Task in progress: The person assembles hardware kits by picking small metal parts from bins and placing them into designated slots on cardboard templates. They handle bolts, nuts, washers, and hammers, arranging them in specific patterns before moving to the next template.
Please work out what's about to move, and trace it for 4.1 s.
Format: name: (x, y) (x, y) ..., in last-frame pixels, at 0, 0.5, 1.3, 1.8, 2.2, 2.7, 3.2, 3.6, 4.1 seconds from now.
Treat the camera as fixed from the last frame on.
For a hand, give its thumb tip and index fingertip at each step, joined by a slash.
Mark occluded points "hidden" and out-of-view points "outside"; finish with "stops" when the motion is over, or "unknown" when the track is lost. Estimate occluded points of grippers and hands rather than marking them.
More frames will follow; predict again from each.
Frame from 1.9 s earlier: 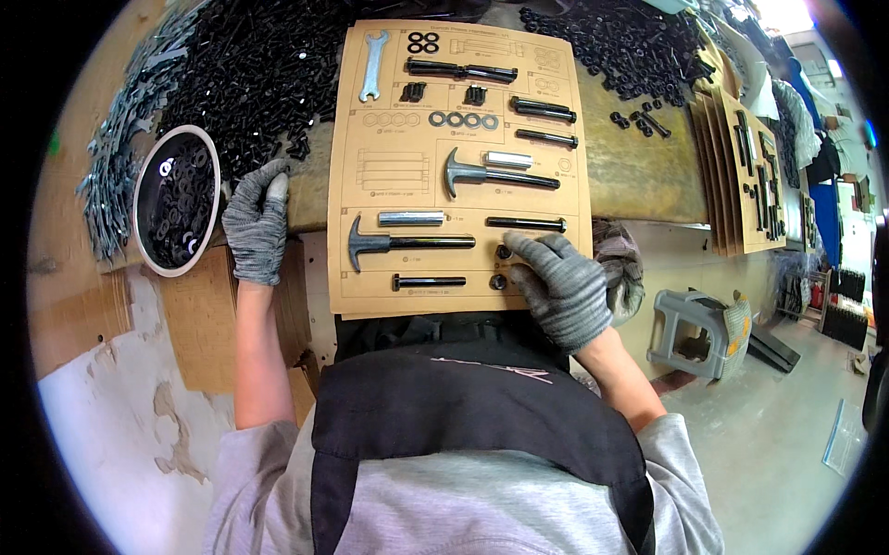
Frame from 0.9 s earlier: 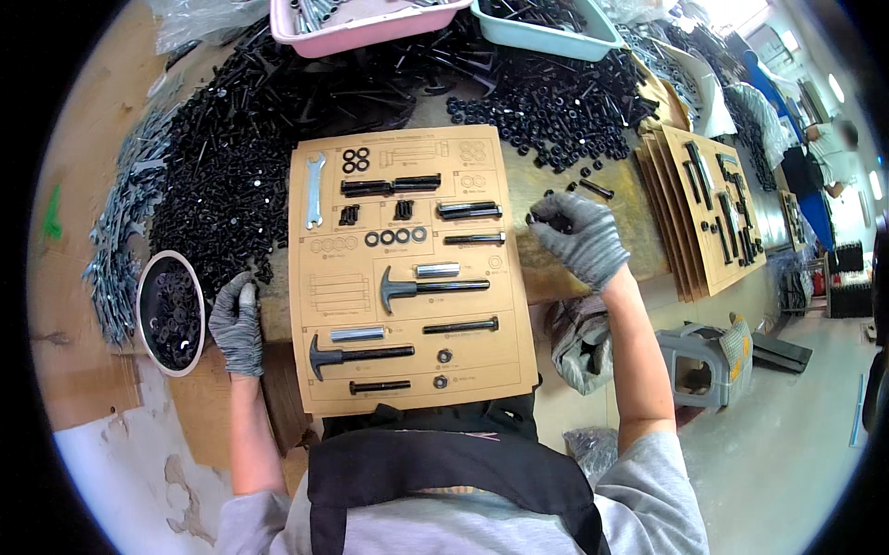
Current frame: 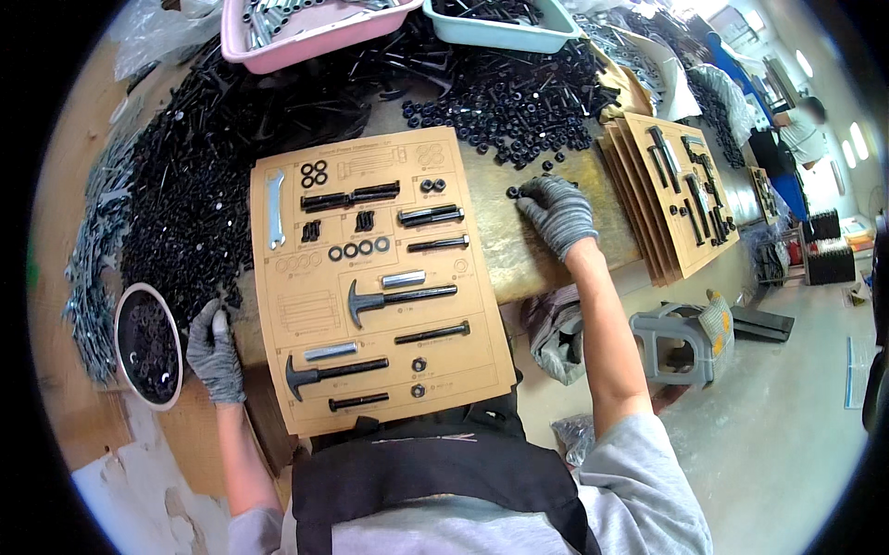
black hex nut: (522, 194) (462, 270) stops
small bunch of black nuts: hidden hidden hidden (519, 175) (492, 157) (423, 151) stops
small bunch of black nuts: hidden hidden hidden (550, 152) (546, 159) (449, 141) (438, 151) stops
left hand: (218, 316)/(214, 303) (221, 314)/(218, 302) (425, 212)/(425, 185) (532, 212)/(525, 196) (504, 174)/(494, 167) (418, 160)/(418, 144) (425, 171)/(422, 147) (425, 156)/(422, 134) (498, 164)/(488, 151)
right hand: (527, 201)/(532, 191) (466, 266)/(474, 260) (526, 193)/(533, 195) (541, 167)/(542, 157) (544, 164)/(543, 155) (444, 151)/(453, 145) (446, 167)/(441, 149) (523, 158)/(524, 149) (519, 172)/(523, 167)

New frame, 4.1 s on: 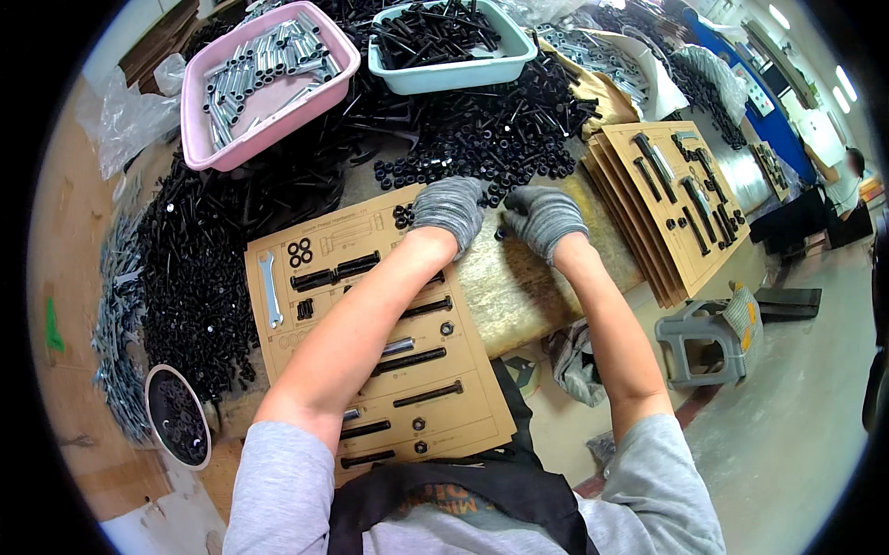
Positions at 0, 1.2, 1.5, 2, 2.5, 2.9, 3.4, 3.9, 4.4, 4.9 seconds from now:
cardboard template filled with hardware: (378, 330) (378, 330) (378, 330) (378, 330) (378, 330) (372, 333) (368, 338) (391, 336) (527, 288) (675, 202)
few black nuts: (479, 194) (496, 202) (309, 250) (295, 336) (283, 344) stops
few black nuts: (510, 208) (502, 224) (483, 240) (290, 343) stops
left hand: (481, 209)/(470, 197) (491, 220)/(491, 206) (329, 265)/(329, 246) (300, 340)/(296, 326) (272, 380)/(266, 368) (319, 473)/(314, 478) (318, 474)/(313, 468) (321, 469)/(312, 456) (361, 409)/(356, 379) (579, 149)/(558, 146)
right hand: (503, 214)/(508, 206) (505, 229)/(501, 216) (491, 239)/(494, 228) (323, 329)/(323, 319) (391, 229)/(387, 214) (440, 191)/(453, 177) (443, 189)/(444, 186) (495, 194)/(490, 189) (660, 177)/(650, 168) (754, 203)/(750, 198)

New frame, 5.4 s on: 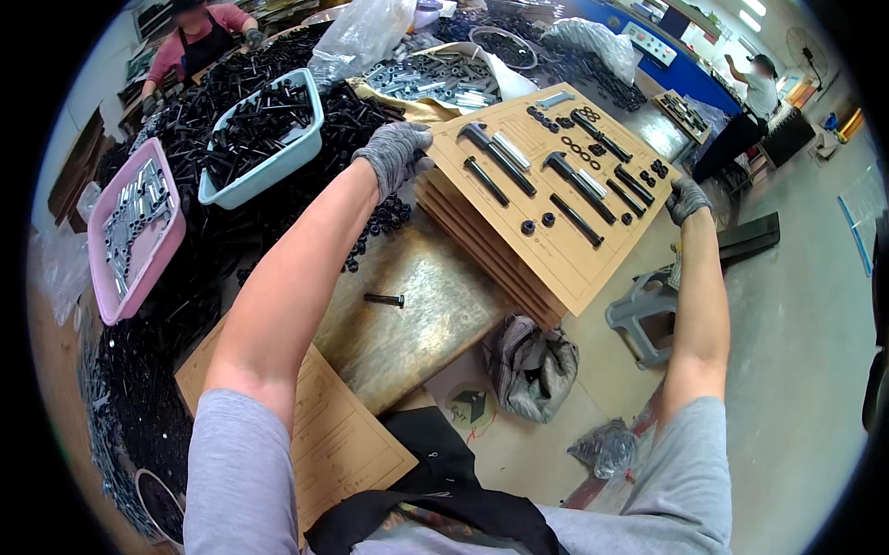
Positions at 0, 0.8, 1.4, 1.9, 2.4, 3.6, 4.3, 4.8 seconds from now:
cardboard template filled with hardware: (558, 180) (535, 191) stops
printed cardboard template: (308, 437) (308, 437) (280, 419) (293, 413) (278, 419) stops
pair of long black bolts: hidden hidden hidden (347, 250) (205, 380) (213, 388) stops
pair of long black bolts: hidden hidden hidden hidden hidden hidden (354, 187) (243, 397)
left hand: (433, 136)/(433, 130) (340, 217)/(345, 203) (218, 444)/(211, 429) (238, 457)/(217, 438) (224, 383)/(223, 371) (228, 393)/(220, 376) (213, 419)/(204, 408) (229, 413)/(225, 404)
right hand: (672, 177)/(668, 172) (665, 191)/(663, 193) (380, 261)/(382, 245) (341, 245)/(354, 248) (244, 379)/(237, 357) (355, 226)/(363, 216) (371, 197)/(378, 184) (274, 361)/(270, 347)

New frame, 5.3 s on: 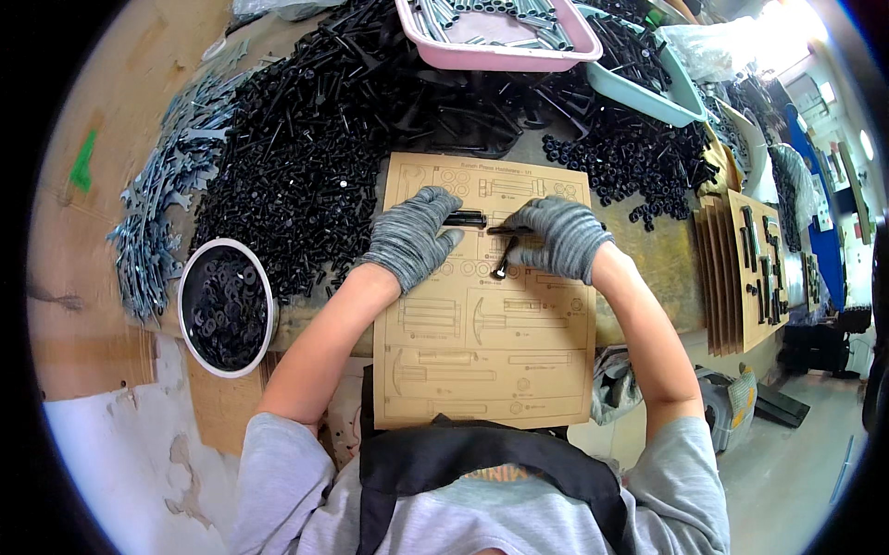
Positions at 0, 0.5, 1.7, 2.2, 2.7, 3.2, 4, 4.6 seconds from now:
pair of long black bolts: (506, 246) (500, 271) (510, 219) stops
handful of short black screws: hidden hidden hidden hidden (346, 213) (331, 230) (458, 256) (501, 273)
left hand: (455, 231)/(450, 202) (459, 228)/(456, 210) (467, 224)/(463, 202) (358, 291)/(320, 250) (362, 239)/(353, 212) (344, 231)/(341, 221) (467, 266)/(465, 253) (491, 295)/(491, 277)
right hand: (514, 249)/(515, 227) (515, 265)/(514, 253) (516, 229)/(516, 210) (582, 263)/(587, 256) (589, 263)/(597, 251) (586, 254)/(585, 236) (589, 236)/(591, 221) (534, 278)/(533, 260)

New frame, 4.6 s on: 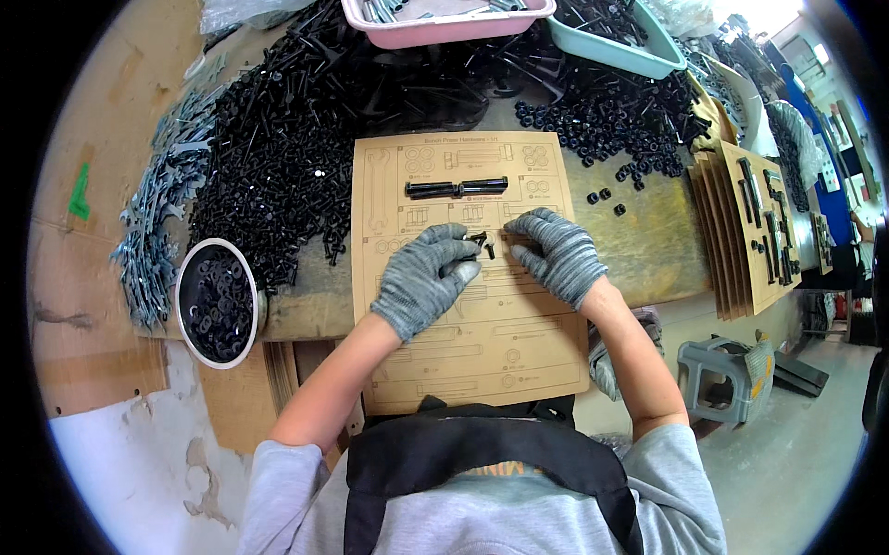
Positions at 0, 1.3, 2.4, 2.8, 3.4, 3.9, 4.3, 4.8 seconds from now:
handful of short black screws: (481, 244) (475, 241) (474, 218) (475, 216) (473, 238) (426, 220) (478, 242) (418, 219)
left hand: (472, 267)/(472, 249) (452, 243)/(457, 229) (476, 229)/(476, 206) (479, 225)/(474, 205) (423, 230)/(411, 226) (427, 235)/(414, 224) (484, 260)/(467, 251) (411, 229)/(401, 219)
right hand: (517, 246)/(515, 228) (499, 233)/(501, 227) (490, 214)/(492, 208) (492, 212)/(493, 202) (483, 230)/(484, 221) (453, 212)/(444, 202) (486, 238)/(487, 235) (427, 204)/(432, 199)

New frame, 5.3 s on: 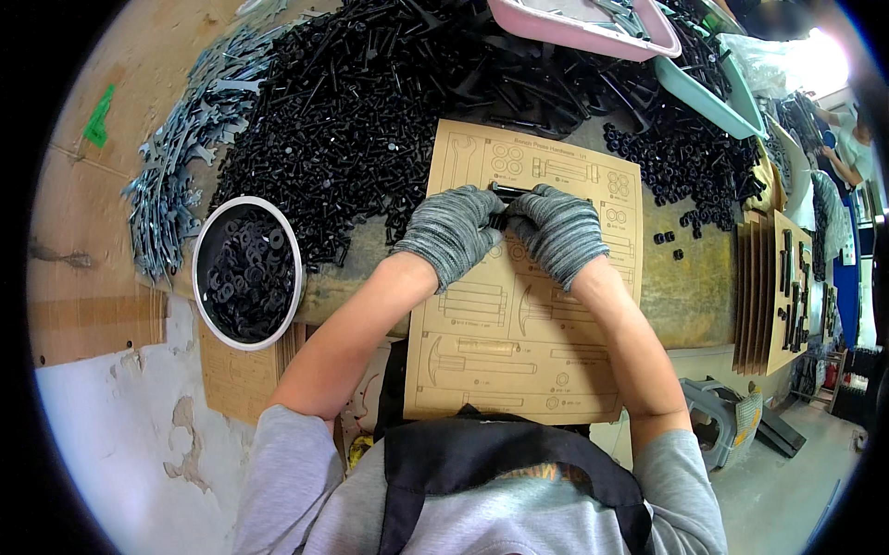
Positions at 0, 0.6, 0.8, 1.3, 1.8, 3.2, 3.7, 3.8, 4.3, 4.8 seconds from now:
flat silver wrench: hidden hidden hidden hidden (197, 193) (499, 251) (491, 272) (482, 278) (520, 304) (482, 195)
left hand: (495, 236)/(492, 208) (487, 236)/(475, 216) (475, 240)/(462, 216) (270, 242)/(263, 217) (200, 205)/(199, 188) (488, 263)/(476, 230) (459, 270)/(475, 237) (456, 288)/(473, 243) (475, 307)/(491, 285) (470, 231)/(466, 218)
right hand: (517, 221)/(517, 214) (517, 227)/(519, 220) (550, 237)/(550, 231) (656, 262)/(667, 246) (656, 261)/(660, 253) (539, 269)/(525, 264) (528, 283)/(522, 258) (527, 287)/(513, 263) (550, 311)/(542, 282) (500, 160)/(493, 152)

